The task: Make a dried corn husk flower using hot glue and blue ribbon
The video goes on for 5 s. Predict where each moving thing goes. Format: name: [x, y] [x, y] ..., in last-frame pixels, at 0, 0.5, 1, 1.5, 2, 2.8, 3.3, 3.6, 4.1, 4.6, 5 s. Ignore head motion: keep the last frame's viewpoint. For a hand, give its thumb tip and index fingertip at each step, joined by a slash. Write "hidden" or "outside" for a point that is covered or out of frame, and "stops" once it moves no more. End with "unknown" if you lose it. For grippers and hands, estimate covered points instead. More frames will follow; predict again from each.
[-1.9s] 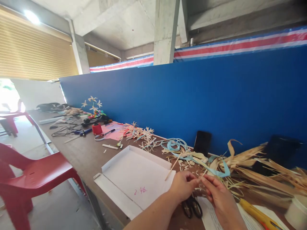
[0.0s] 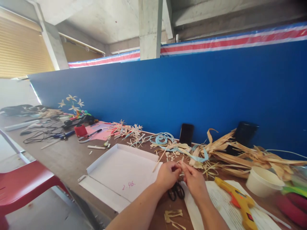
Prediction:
long thin corn husk strip: hidden hidden hidden hidden hidden hidden [200, 173] [200, 173] [200, 173] [191, 166] [190, 165]
left hand: [180, 169]/[181, 171] [158, 151]/[158, 153] [151, 165]/[151, 167] [150, 165]/[150, 165] [152, 168]/[151, 167] [146, 171]/[147, 172] [167, 163]/[167, 165] [191, 173]/[191, 173] [192, 174]/[192, 176] [185, 165]/[185, 166] [185, 167]/[188, 165]
right hand: [182, 164]/[180, 162] [210, 164]/[209, 161] [206, 164]/[205, 161] [204, 163]/[203, 161] [203, 164]/[202, 161] [207, 163]/[207, 161] [223, 165]/[223, 164] [222, 165]/[221, 163] [220, 164]/[218, 161] [215, 164]/[213, 161] [211, 163]/[209, 161]

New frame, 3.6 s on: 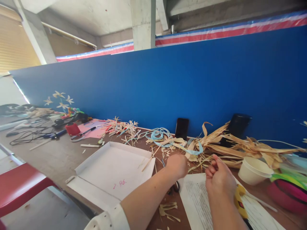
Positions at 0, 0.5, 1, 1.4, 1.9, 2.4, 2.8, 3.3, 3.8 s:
long thin corn husk strip: [196, 167] [196, 167] [186, 160] [184, 158] [187, 158] [188, 157] [188, 148] [183, 135] [172, 129]
left hand: [185, 167]/[185, 167] [186, 167]/[186, 169] [180, 159]/[180, 160] [180, 161]/[182, 159] [185, 161]/[185, 159] [186, 164]/[186, 163] [184, 157]/[183, 157] [178, 148]/[178, 149] [171, 141]/[171, 142]
right hand: [215, 157]/[214, 155] [213, 157]/[211, 154] [209, 156]/[207, 154] [205, 156]/[203, 154] [185, 159]/[188, 158] [189, 158]/[191, 157] [211, 157]/[216, 158] [226, 162]/[231, 162] [216, 160]/[219, 157]

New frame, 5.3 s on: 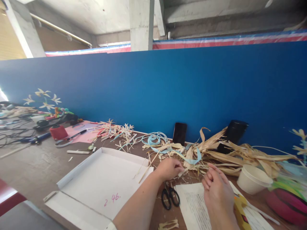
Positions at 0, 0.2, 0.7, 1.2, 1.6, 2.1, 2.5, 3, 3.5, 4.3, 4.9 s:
light blue ribbon: [184, 158] [184, 158] [193, 157] [178, 151] [192, 155] [192, 157] [187, 151] [163, 135] [169, 149] [166, 148] [166, 148]
long thin corn husk strip: [185, 171] [195, 181] [195, 181] [195, 181] hidden hidden hidden hidden hidden hidden hidden
left hand: [184, 169]/[181, 171] [180, 160]/[177, 163] [180, 157]/[181, 156] [177, 150]/[178, 150] [186, 161]/[185, 157] [179, 162]/[181, 160] [178, 151]/[179, 151] [162, 110]/[160, 111] [159, 139]/[158, 137] [183, 170]/[185, 170] [189, 174]/[182, 170]
right hand: [209, 167]/[209, 165] [208, 167]/[209, 165] [206, 168]/[206, 166] [202, 168]/[201, 165] [187, 165]/[188, 162] [198, 165]/[198, 164] [196, 165]/[197, 163] [195, 166]/[197, 163] [192, 166]/[193, 164] [187, 166]/[185, 165] [185, 169]/[185, 168]

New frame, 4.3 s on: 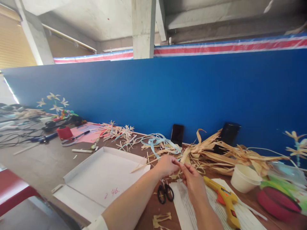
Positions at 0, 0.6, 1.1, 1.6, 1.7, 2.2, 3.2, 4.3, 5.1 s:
wide dried corn husk: [186, 157] [183, 159] [182, 160] [182, 161] [182, 161] [182, 159] [185, 156] [184, 164] [180, 165]
left hand: [177, 168]/[180, 168] [182, 171]/[177, 168] [176, 163]/[174, 169] [175, 161]/[174, 168] [175, 161]/[174, 168] [174, 160]/[173, 163] [175, 156]/[175, 158] [173, 162]/[170, 166] [171, 158]/[172, 160]
right hand: [181, 164]/[180, 164] [179, 166]/[179, 166] [179, 165]/[181, 168] [178, 166]/[180, 167] [179, 166]/[180, 168] [185, 168]/[186, 166] [189, 161]/[186, 161] [181, 165]/[182, 164] [179, 165]/[179, 166]

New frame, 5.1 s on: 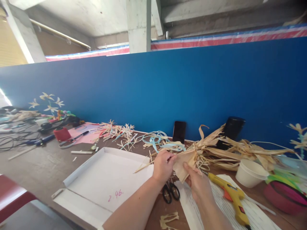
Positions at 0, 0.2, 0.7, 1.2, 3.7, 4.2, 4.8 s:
wide dried corn husk: [185, 163] [183, 162] [190, 168] [191, 168] [197, 169] [194, 168] [193, 168]
left hand: [175, 156]/[176, 158] [173, 155]/[175, 156] [181, 163]/[181, 165] [180, 163]/[180, 166] [187, 168]/[182, 168] [184, 166]/[180, 168] [184, 166]/[180, 168]
right hand: [184, 163]/[184, 164] [183, 164]/[183, 164] [184, 164]/[187, 160] [184, 163]/[186, 159] [190, 162]/[191, 160] [189, 160]/[189, 160] [185, 164]/[188, 160]

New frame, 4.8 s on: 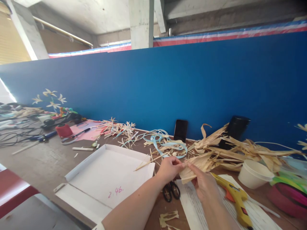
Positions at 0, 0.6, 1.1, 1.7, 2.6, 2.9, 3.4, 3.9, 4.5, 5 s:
left hand: [185, 165]/[181, 167] [183, 165]/[183, 166] [186, 165]/[189, 163] [188, 170]/[190, 169] [188, 170]/[189, 168] [186, 170]/[187, 170] [187, 172]/[189, 171] [187, 166]/[182, 165] [188, 169]/[184, 170] [186, 166]/[183, 168]
right hand: [187, 163]/[190, 159] [187, 164]/[189, 160] [189, 163]/[192, 160] [192, 161]/[193, 161] [192, 161]/[194, 158] [195, 160]/[196, 158] [196, 159]/[198, 157] [191, 159]/[191, 158] [194, 161]/[192, 160] [189, 161]/[187, 160]

